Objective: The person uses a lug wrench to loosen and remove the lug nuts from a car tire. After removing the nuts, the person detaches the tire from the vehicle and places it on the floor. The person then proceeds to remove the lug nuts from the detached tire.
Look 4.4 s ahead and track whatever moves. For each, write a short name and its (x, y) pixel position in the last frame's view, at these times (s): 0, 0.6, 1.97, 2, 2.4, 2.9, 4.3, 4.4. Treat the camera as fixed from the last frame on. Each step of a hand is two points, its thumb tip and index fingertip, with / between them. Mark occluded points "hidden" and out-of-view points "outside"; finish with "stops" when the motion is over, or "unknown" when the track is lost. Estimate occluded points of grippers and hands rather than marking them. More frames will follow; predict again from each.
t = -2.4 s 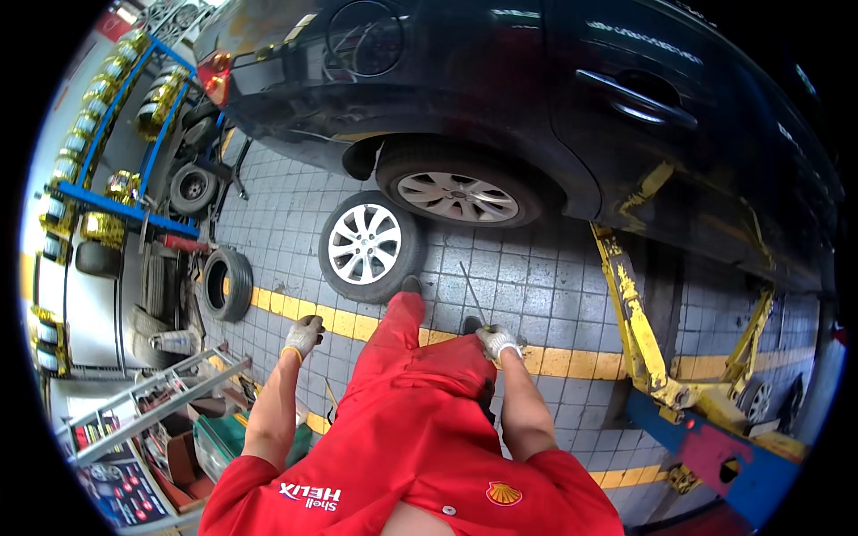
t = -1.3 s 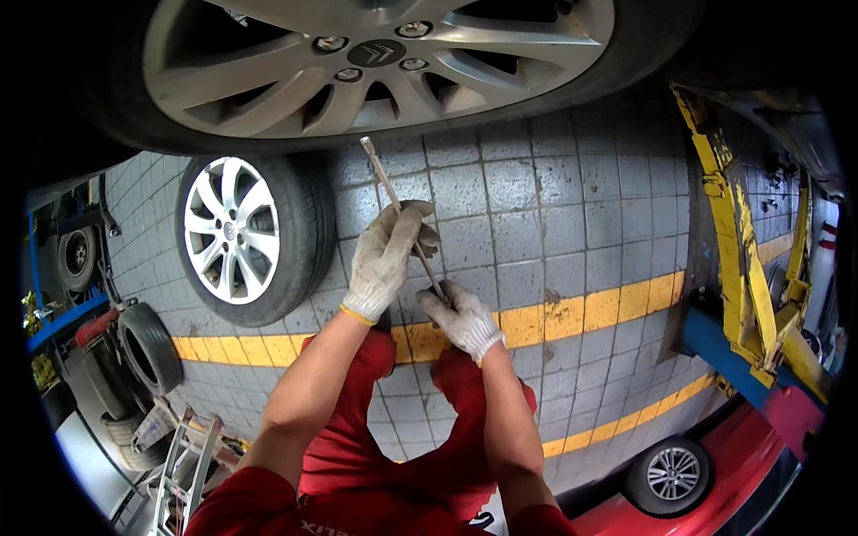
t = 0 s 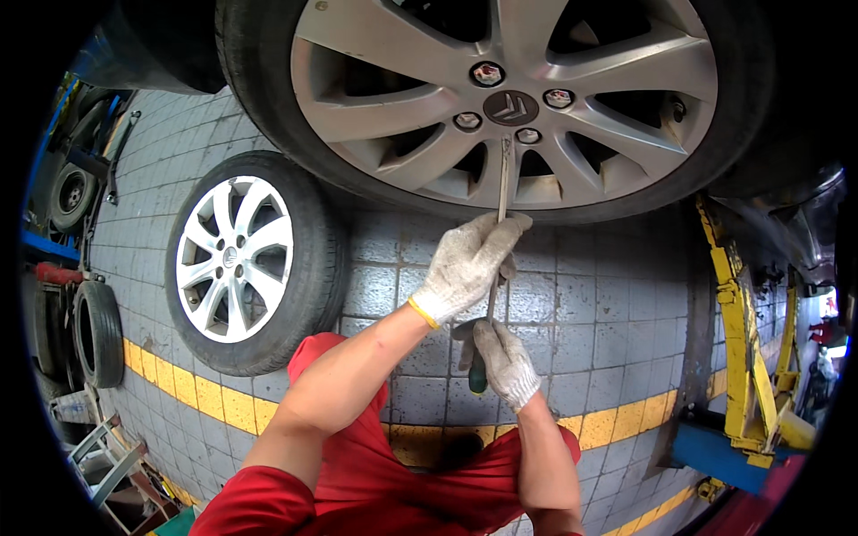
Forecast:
long screwdriver with green handle: (495, 268) (505, 265) (495, 219) (495, 229) (502, 249) (513, 236) (534, 237) (536, 236)
left hand: (515, 221)/(521, 226) (525, 228)/(529, 229) (526, 185)/(506, 130) (521, 186)/(502, 133) (534, 178)/(505, 126) (540, 175)/(511, 122) (534, 146)/(511, 131) (535, 142)/(514, 127)
right hand: (477, 325)/(460, 337) (489, 317)/(465, 330) (501, 275)/(504, 266) (500, 274)/(505, 265) (509, 269)/(492, 263) (514, 268)/(511, 267) (538, 273)/(543, 273) (538, 271)/(541, 271)

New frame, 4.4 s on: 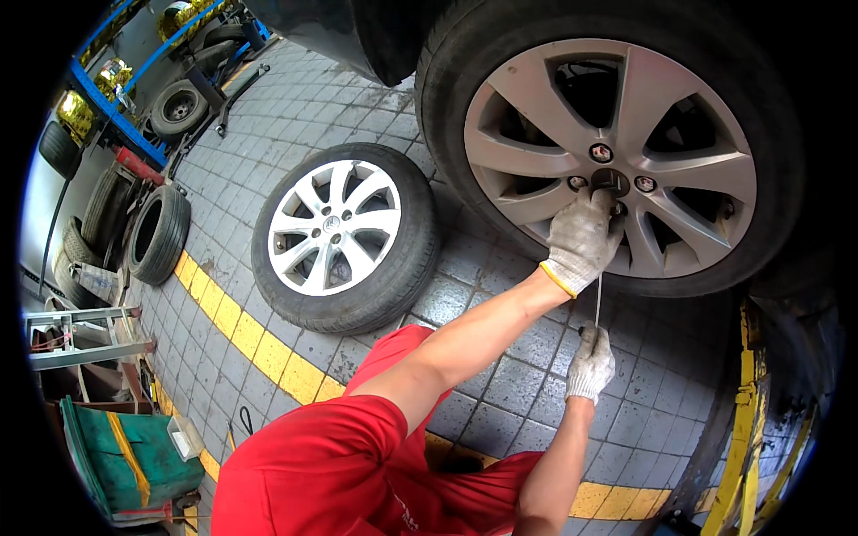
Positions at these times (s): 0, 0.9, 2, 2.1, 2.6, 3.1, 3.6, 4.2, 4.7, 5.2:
long screwdriver with green handle: (598, 297) (571, 298) (550, 293) (547, 294) (534, 300) (551, 283) (558, 278) (555, 279) (583, 285) (566, 280)
chrome lug nut cap: (618, 209) (381, 218) (388, 221) stops
left hand: (618, 216)/(605, 200) (381, 222)/(377, 207) (564, 228)/(553, 184) (572, 230)/(557, 183) (586, 226)/(569, 182) (585, 228)/(562, 179) (585, 226)/(566, 179) (579, 211)/(560, 183) (581, 190)/(560, 181) (571, 182)/(555, 177)
right hand: (590, 327)/(592, 330) (566, 326)/(565, 330) (541, 310)/(521, 322) (538, 309)/(517, 321) (525, 307)/(497, 322) (545, 300)/(545, 303) (552, 299)/(554, 300) (550, 300)/(551, 302) (571, 305)/(567, 308) (562, 291)/(546, 303)

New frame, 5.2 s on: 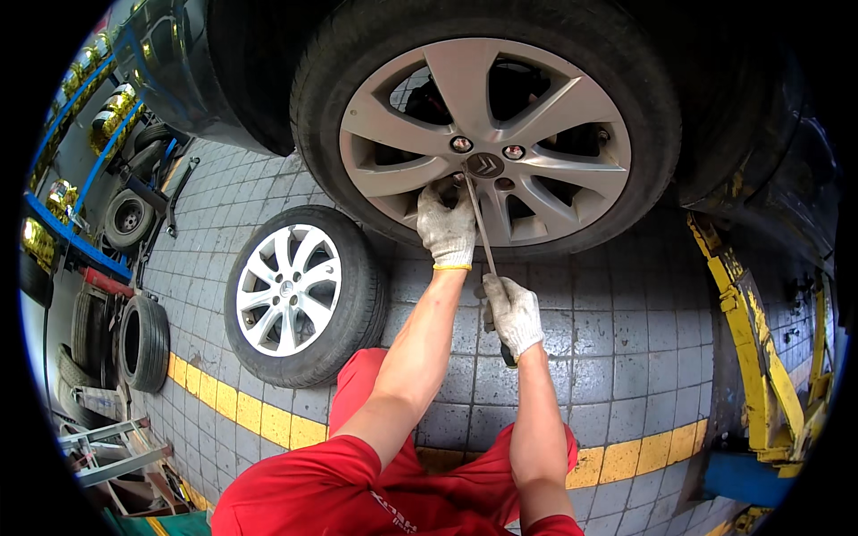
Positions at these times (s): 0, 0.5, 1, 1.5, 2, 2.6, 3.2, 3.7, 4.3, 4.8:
long screwdriver with green handle: (491, 265) (483, 270) (479, 269) (483, 264) (501, 269) (496, 270) (500, 271) (511, 279) stops
chrome lug nut cap: (457, 178) (459, 178) (460, 178) (462, 178) (463, 177) (460, 177) (458, 180) (337, 266) (334, 270) (332, 272)
left hand: (462, 178)/(450, 180) (466, 184)/(450, 182) (470, 180)/(452, 178) (465, 183)/(451, 184) (455, 185)/(451, 182) (464, 182)/(453, 183) (470, 174)/(453, 185) (349, 269)/(342, 267) (342, 271)/(334, 255) (337, 276)/(330, 261)
right hand: (488, 276)/(483, 293) (479, 276)/(466, 302) (473, 275)/(468, 297) (476, 273)/(483, 285) (500, 285)/(505, 295) (493, 285)/(501, 296) (497, 287)/(505, 296) (505, 296)/(514, 300) (502, 301)/(510, 306) (500, 298)/(507, 305)

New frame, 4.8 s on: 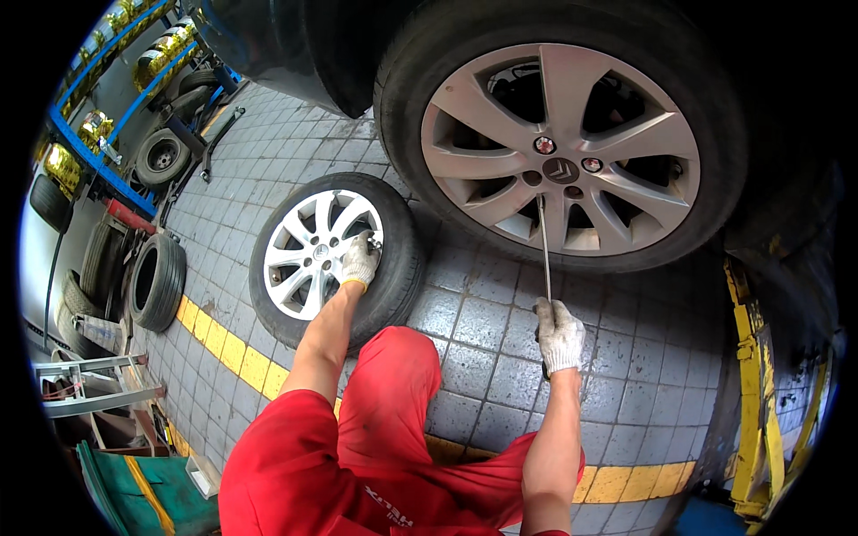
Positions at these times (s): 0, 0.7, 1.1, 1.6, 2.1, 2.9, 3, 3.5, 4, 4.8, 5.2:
long screwdriver with green handle: (548, 284) (551, 284) (542, 269) (525, 268) (523, 260) (539, 251) (539, 248) (545, 241) (556, 242) (554, 261) (548, 262)
left hand: (375, 249)/(370, 232) (385, 242)/(380, 229) (525, 187)/(526, 150) (518, 173)/(541, 142) (514, 172)/(541, 140) (528, 161)/(527, 138) (531, 160)/(527, 136) (539, 156)/(530, 133) (521, 164)/(541, 149) (533, 164)/(538, 151) (539, 163)/(540, 149)
right hand: (540, 302)/(543, 310) (540, 300)/(542, 306) (533, 283)/(523, 296) (521, 274)/(505, 290) (525, 270)/(494, 293) (533, 267)/(533, 275) (533, 265)/(532, 274) (539, 259)/(544, 266) (555, 256)/(562, 263) (549, 271)/(546, 273) (544, 272)/(525, 282)

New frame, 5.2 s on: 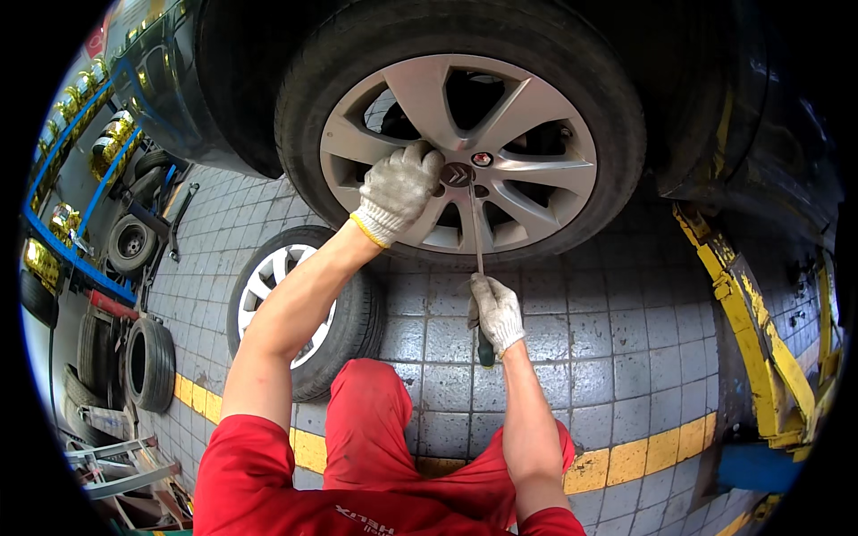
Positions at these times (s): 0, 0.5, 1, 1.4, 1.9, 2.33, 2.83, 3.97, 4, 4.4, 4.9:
long screwdriver with green handle: (480, 264) (467, 270) (459, 269) (477, 270) (477, 273) (477, 271) (480, 265) (489, 265) (488, 265) (494, 262) (495, 259)
left hand: (437, 174)/(432, 161) (397, 252)/(393, 238) (329, 299)/(321, 298) (330, 302)/(324, 304) (340, 297)/(325, 291) (357, 282)/(341, 269) (482, 203)/(466, 165) (498, 183)/(474, 162) (500, 183)/(474, 162) (497, 174)/(469, 162) (497, 170)/(466, 159)
right hand: (476, 274)/(465, 289) (471, 277)/(445, 302) (461, 268)/(437, 296) (469, 269)/(454, 289) (470, 276)/(456, 293) (466, 279)/(452, 294) (473, 274)/(459, 287) (481, 273)/(477, 282) (483, 272)/(482, 277) (489, 274)/(494, 280) (489, 272)/(497, 276)

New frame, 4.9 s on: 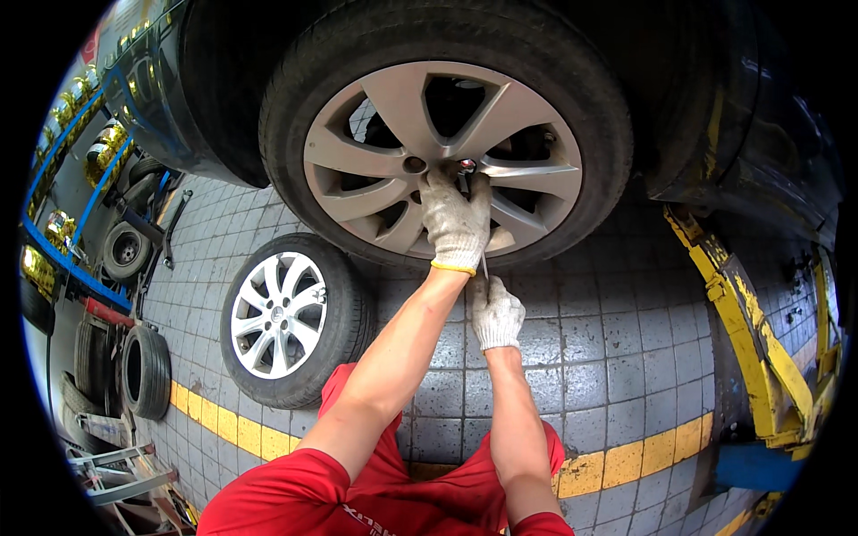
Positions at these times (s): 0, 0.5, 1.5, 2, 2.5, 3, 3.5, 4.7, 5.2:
long screwdriver with green handle: (484, 265) (485, 271) (480, 275) (487, 280) (504, 308) hidden hidden (387, 342) hidden
black phone: hidden hidden hidden hidden hidden hidden (736, 286) (416, 468) outside
left hand: (483, 176)/(452, 166) (487, 165)/(455, 166) (483, 166)/(451, 163) (480, 157)/(462, 166) (494, 180)/(469, 175) (712, 278)/(713, 263) (736, 301)/(748, 268) (407, 460)/(410, 446) (254, 482)/(257, 461)
right hand: (478, 278)/(487, 282) (477, 277)/(484, 281) (472, 279)/(477, 279) (478, 281)/(481, 284) (496, 326)/(502, 325) (493, 352)/(500, 348) (484, 360)/(493, 354) (428, 464)/(438, 458) outside

